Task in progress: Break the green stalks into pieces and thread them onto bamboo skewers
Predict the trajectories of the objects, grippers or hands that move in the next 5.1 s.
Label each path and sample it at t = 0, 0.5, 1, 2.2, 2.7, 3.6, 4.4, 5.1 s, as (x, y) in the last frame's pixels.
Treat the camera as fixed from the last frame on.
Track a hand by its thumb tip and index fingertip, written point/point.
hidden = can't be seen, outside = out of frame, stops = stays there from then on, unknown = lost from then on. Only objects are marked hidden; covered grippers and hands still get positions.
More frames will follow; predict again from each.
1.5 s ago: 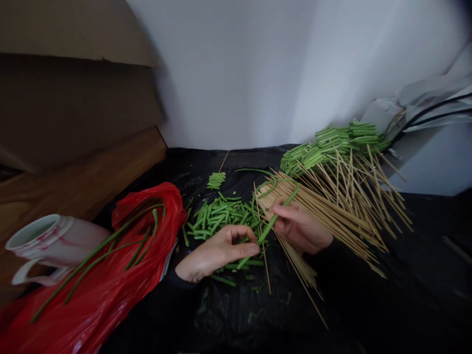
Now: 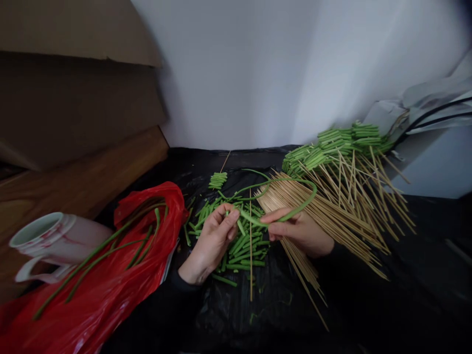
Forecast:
long green stalk: (296, 210) (293, 209) (295, 203) (303, 205) (303, 204) (309, 200) (293, 199) (302, 203)
left hand: (241, 210)/(235, 216) (248, 218)/(252, 231) (261, 238)/(254, 237) (247, 226)/(253, 213) (250, 226)/(252, 210) (233, 205)/(243, 208) (262, 237)/(261, 250) (235, 205)/(232, 216)
right hand: (266, 233)/(262, 224) (270, 229)/(272, 230) (278, 209)/(278, 215) (268, 225)/(268, 224) (266, 225)/(268, 227) (275, 217)/(279, 223) (275, 213)/(278, 214) (266, 223)/(265, 223)

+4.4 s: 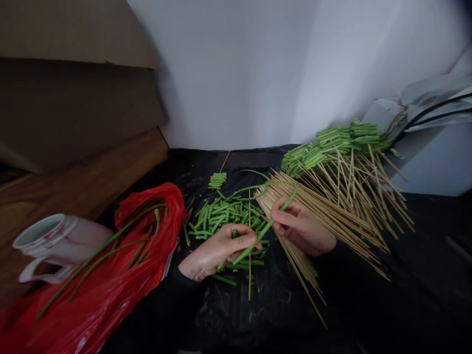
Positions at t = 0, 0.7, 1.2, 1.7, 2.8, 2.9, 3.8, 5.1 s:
long green stalk: hidden hidden hidden hidden (77, 242) (108, 250) (125, 243) (125, 243)
bamboo skewer: (249, 252) (249, 252) (249, 252) (249, 252) (249, 252) (249, 252) (249, 252) (254, 242)
left hand: (260, 236)/(259, 249) (232, 205)/(230, 216) (252, 222)/(253, 227) (254, 224)/(249, 230) unknown
right hand: (272, 213)/(276, 214) (264, 222)/(263, 222) (265, 232)/(268, 231) (274, 209)/(277, 217) (95, 234)/(110, 241) (143, 208)/(149, 216) (257, 181)/(254, 183) (310, 198)/(311, 199)

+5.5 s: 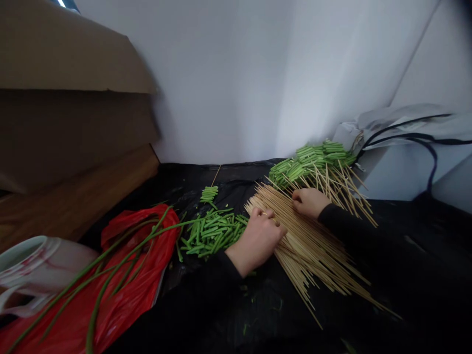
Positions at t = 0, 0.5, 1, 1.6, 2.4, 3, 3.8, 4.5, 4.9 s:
bamboo skewer: (257, 227) (270, 196) (252, 205) (252, 221) (239, 214) (239, 216) (240, 216) (240, 221) (240, 223)
short green stalk piece: hidden hidden hidden hidden (220, 204) (220, 208) (223, 207) (226, 211) (228, 212)
left hand: (282, 235)/(279, 239) (226, 200)/(226, 193) (218, 206)/(213, 208) (228, 237)/(230, 235) (221, 209)/(222, 204) (222, 210)/(226, 206) (224, 212)/(221, 209) (228, 216)/(225, 212) (229, 218)/(226, 214)
right hand: (295, 202)/(294, 204) (290, 199)/(283, 200) (257, 212)/(255, 213) (257, 224)/(257, 229) (252, 219)/(245, 214) (254, 221)/(245, 215) (255, 221)/(247, 215) (253, 225)/(246, 226) (253, 227)/(247, 233)

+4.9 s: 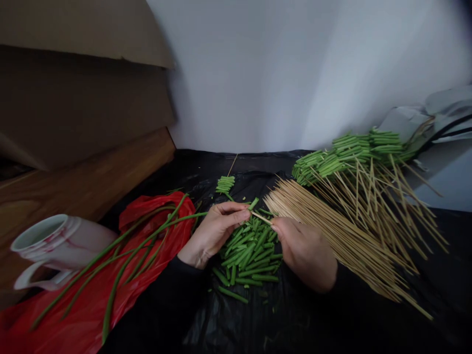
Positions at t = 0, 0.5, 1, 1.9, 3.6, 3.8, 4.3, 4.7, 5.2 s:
bamboo skewer: (269, 222) (269, 223) (268, 221) (273, 213) (272, 207) (270, 209) (268, 213) (268, 213) (268, 217)
short green stalk piece: (252, 206) (261, 212) (260, 210) (238, 200) hidden hidden hidden hidden hidden
short green stalk piece: hidden hidden hidden hidden (246, 213) (241, 202) (239, 201) (240, 202) (244, 205)
left hand: (253, 214)/(249, 209) (261, 220)/(255, 217) (260, 214)/(258, 214) (241, 197)/(238, 200) (250, 219)/(246, 218) (245, 205)/(243, 204) (242, 202)/(245, 199) (244, 202)/(247, 201) (249, 206)/(249, 208)
right hand: (281, 227)/(272, 232) (277, 227)/(273, 235) (275, 226)/(271, 231) (278, 217)/(281, 223) (284, 217)/(275, 209) (284, 218)/(273, 210) (284, 222)/(271, 212) (283, 223)/(270, 213) (284, 225)/(271, 216)

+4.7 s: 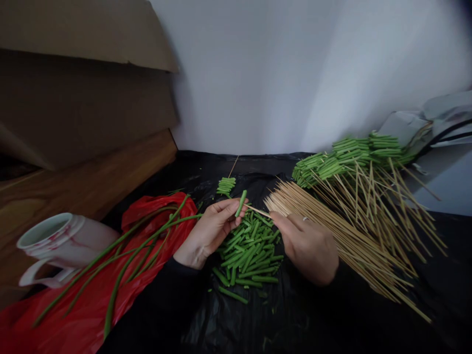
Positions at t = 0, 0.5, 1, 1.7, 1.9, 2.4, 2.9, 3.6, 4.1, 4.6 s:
bamboo skewer: (268, 214) (268, 219) (269, 221) (269, 223) (269, 223) (268, 221) (265, 220) (264, 223) (281, 207) (278, 210)
short green stalk piece: (241, 204) (245, 206) (249, 205) (253, 208) (253, 208) (255, 208) (261, 213) (267, 220) (282, 206) (278, 210)
left hand: (244, 203)/(248, 202) (250, 207)/(250, 210) (253, 207)/(254, 211) (257, 209)/(257, 217) (257, 211)/(258, 217) (256, 210)/(256, 216) (265, 217)/(264, 223) (267, 222)/(268, 227) (255, 220)/(255, 221) (258, 235)/(257, 229)
right hand: (283, 224)/(271, 214) (284, 227)/(271, 218) (283, 228)/(270, 221) (282, 231)/(274, 233) (282, 230)/(274, 234) (273, 225)/(271, 231) (275, 227)/(271, 236) (272, 228)/(265, 236) (289, 213)/(285, 216) (285, 215)/(283, 219)

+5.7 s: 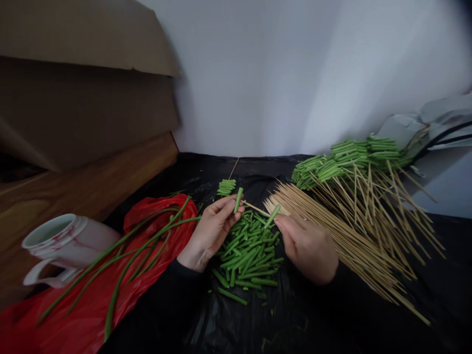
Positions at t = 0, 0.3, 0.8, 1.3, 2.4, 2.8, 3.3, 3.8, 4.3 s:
short green stalk piece: (272, 216) (271, 216) (271, 219) (271, 222) (270, 227) (268, 224) (273, 218) (277, 215) (277, 215)
short green stalk piece: (238, 200) (239, 201) (240, 200) (242, 205) (248, 207) (263, 222) (270, 217) (273, 213) (272, 213)
left hand: (240, 202)/(241, 197) (241, 202)/(242, 197) (242, 203)/(241, 201) (244, 207)/(245, 207) (250, 210)/(252, 211) (267, 225)/(265, 224) (253, 210)/(257, 214) (239, 228)/(239, 227) (241, 210)/(241, 208)
right hand: (282, 223)/(274, 222) (282, 224)/(274, 223) (281, 226)/(273, 225) (281, 229)/(272, 231) (277, 231)/(276, 243) (274, 230)/(271, 240) (278, 224)/(276, 233) (283, 220)/(281, 228) (281, 221)/(278, 228)

